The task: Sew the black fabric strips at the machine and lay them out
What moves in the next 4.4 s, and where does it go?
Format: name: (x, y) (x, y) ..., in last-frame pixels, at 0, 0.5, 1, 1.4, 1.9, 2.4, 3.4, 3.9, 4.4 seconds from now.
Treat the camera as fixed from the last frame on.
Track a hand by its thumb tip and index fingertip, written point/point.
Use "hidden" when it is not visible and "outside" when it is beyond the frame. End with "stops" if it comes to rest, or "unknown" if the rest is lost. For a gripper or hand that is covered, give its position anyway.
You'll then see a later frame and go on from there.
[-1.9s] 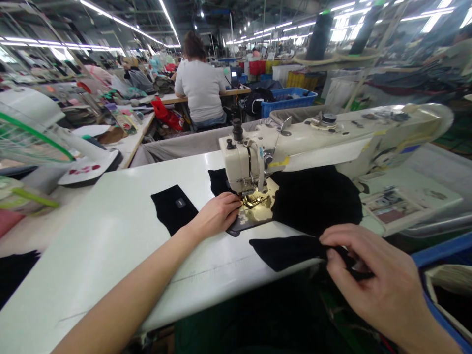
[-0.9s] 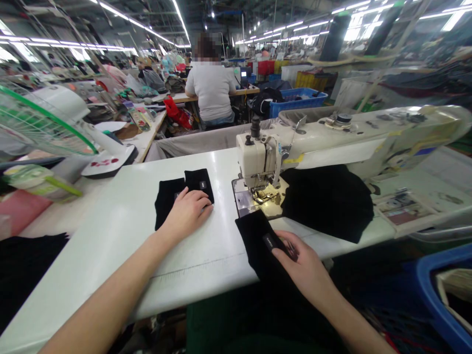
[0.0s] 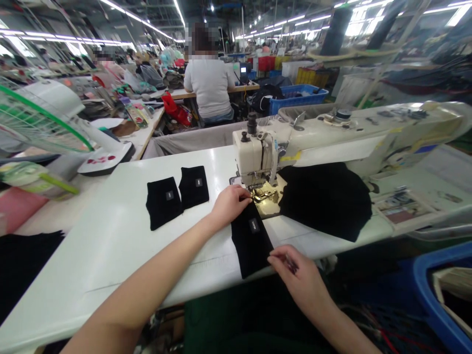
black fabric strip with label: (251, 239) (249, 235) (250, 233) (249, 234) (250, 232) (247, 220) (245, 204) (240, 191) (236, 183)
pink thread snips: (291, 265) (287, 280) (284, 275) (280, 273) (279, 276) (281, 278) (348, 200) hidden hidden
left hand: (249, 199)/(250, 200) (250, 200)/(252, 200) (249, 198)/(252, 198) (249, 198)/(251, 197) (249, 209)/(254, 207) (260, 268)/(269, 259) (260, 243)/(268, 236) (256, 227)/(263, 222) (250, 212)/(257, 209)
right hand: (270, 259)/(270, 259) (287, 262)/(268, 257) (280, 260)/(268, 259) (279, 259)/(268, 259) (284, 264)/(269, 258) (288, 265)/(268, 257) (337, 194)/(336, 194) unknown

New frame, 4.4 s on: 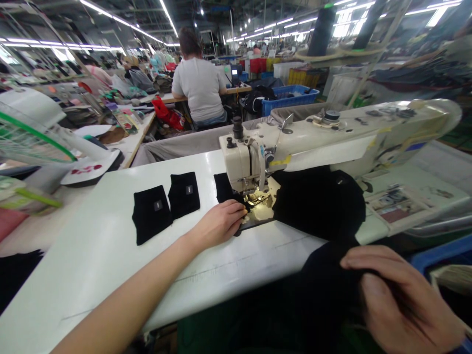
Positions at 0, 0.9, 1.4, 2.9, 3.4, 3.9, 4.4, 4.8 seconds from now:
black fabric strip with label: (227, 191) (223, 183) (189, 191) (183, 201) stops
black fabric strip with label: hidden (287, 272) (259, 245) (242, 251) (242, 244) (241, 242) (241, 241) (239, 227)
pink thread snips: hidden (341, 275) (311, 242) (280, 299) (277, 287) (275, 287) (274, 284) (278, 295)
left hand: (243, 220)/(250, 216) (239, 209)/(245, 203) (207, 213)/(207, 210) (243, 212)/(245, 211) (242, 207)/(246, 205) (240, 207)/(246, 204) (240, 206)/(245, 203) (248, 249)/(257, 244)

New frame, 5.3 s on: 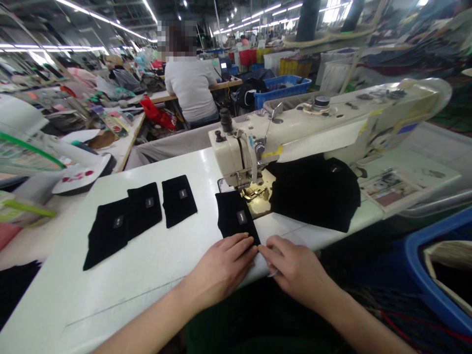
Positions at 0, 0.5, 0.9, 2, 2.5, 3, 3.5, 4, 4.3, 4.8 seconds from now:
black fabric strip with label: (236, 218) (232, 207) (228, 197) (217, 181) (217, 179) (187, 194) stops
black fabric strip with label: hidden hidden (314, 203) (352, 225) (331, 242) (304, 264) (261, 289) (251, 247) (240, 245) (241, 243)
pink thread snips: (273, 274) (375, 226) (381, 223) hidden hidden hidden hidden (314, 235) (290, 256) (285, 284)
left hand: (249, 263)/(260, 251) (250, 244)/(256, 234) (245, 230)/(251, 223) (237, 203)/(242, 199) (236, 202)/(241, 196) (206, 218)/(210, 212) (266, 280)/(279, 276) (219, 227)/(221, 230) (230, 204)/(231, 206) (239, 204)/(240, 206)
right hand: (273, 261)/(260, 252) (339, 211)/(361, 206) (341, 216)/(357, 227) (396, 207)/(407, 200) unknown

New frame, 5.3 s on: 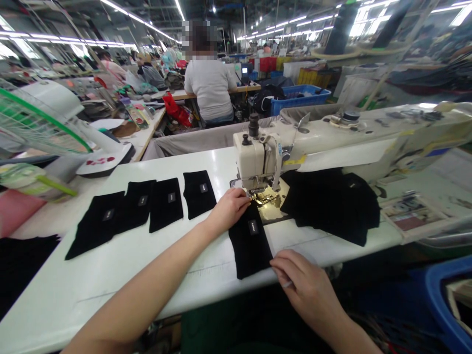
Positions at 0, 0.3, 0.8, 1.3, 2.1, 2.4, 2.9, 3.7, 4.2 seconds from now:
black fabric strip with label: (249, 240) (249, 240) (249, 237) (247, 223) (244, 205) (241, 196) (235, 184) (227, 184) (225, 183)
pink thread snips: (288, 284) (287, 283) (286, 287) (285, 291) (274, 255) (276, 252) (283, 255) hidden hidden
left hand: (250, 203)/(252, 203) (250, 202)/(253, 203) (248, 202)/(252, 201) (264, 266)/(266, 261) (257, 246)/(263, 238) (254, 232)/(259, 225) (249, 212)/(254, 208) (249, 211)/(251, 203) (244, 208)/(244, 197)
right hand: (279, 268)/(271, 266) (280, 268)/(270, 267) (282, 266)/(268, 265) (295, 277)/(269, 262) (278, 245)/(263, 237) (283, 242)/(266, 236) (292, 247)/(272, 236) (288, 254)/(270, 244) (284, 254)/(270, 244)

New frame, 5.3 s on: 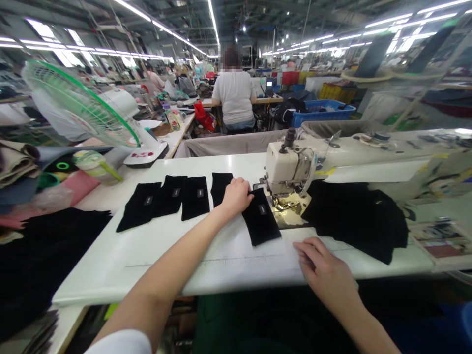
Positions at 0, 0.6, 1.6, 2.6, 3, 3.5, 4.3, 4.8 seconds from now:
black fabric strip with label: (221, 189) (223, 194) (203, 204) stops
black fabric strip with label: (260, 216) (241, 309) outside (434, 222) stops
black fabric strip with label: hidden hidden hidden (318, 244) (315, 279) (286, 239) (272, 242) (271, 238)
pink thread snips: hidden hidden hidden (352, 317) (345, 238) (353, 242) (316, 293) (310, 287)
left hand: (251, 196)/(250, 193) (218, 318)/(225, 292) (216, 175)/(212, 170) (326, 241)/(321, 237) (300, 299)/(317, 286) (264, 214)/(257, 216) (272, 205)/(271, 203) (272, 204)/(274, 205)
right hand: (306, 254)/(294, 247) (231, 216)/(226, 213) outside (326, 282)/(320, 274) (320, 236)/(313, 232) (323, 237)/(323, 241) (302, 276)/(290, 269) (304, 270)/(291, 265)

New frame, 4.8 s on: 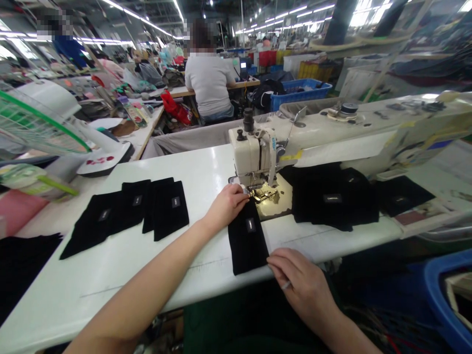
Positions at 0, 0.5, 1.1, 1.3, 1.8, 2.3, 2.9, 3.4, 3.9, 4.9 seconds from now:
black fabric strip with label: (247, 237) (249, 241) (248, 243) (248, 246) (250, 269) (252, 273) (260, 266) (263, 258) (256, 264) (257, 265)
pink thread snips: (286, 285) (286, 290) (286, 291) (288, 270) (271, 259) (271, 260) (283, 231) (284, 234) (266, 242) (270, 234)
left hand: (248, 199)/(250, 199) (246, 202)/(248, 198) (244, 203)/(244, 203) (244, 208)/(246, 202) (248, 223)/(247, 225) (249, 226)/(250, 227) (258, 231)/(251, 231) (248, 221)/(245, 224) (252, 230)/(254, 228) (256, 229)/(256, 232)
right hand: (280, 266)/(267, 264) (283, 273)/(269, 269) (283, 272)/(269, 271) (277, 264)/(281, 266) (259, 237)/(253, 245) (256, 239)/(252, 246) (272, 230)/(267, 229) (272, 236)/(271, 230) (262, 237)/(254, 226) (264, 237)/(262, 219)

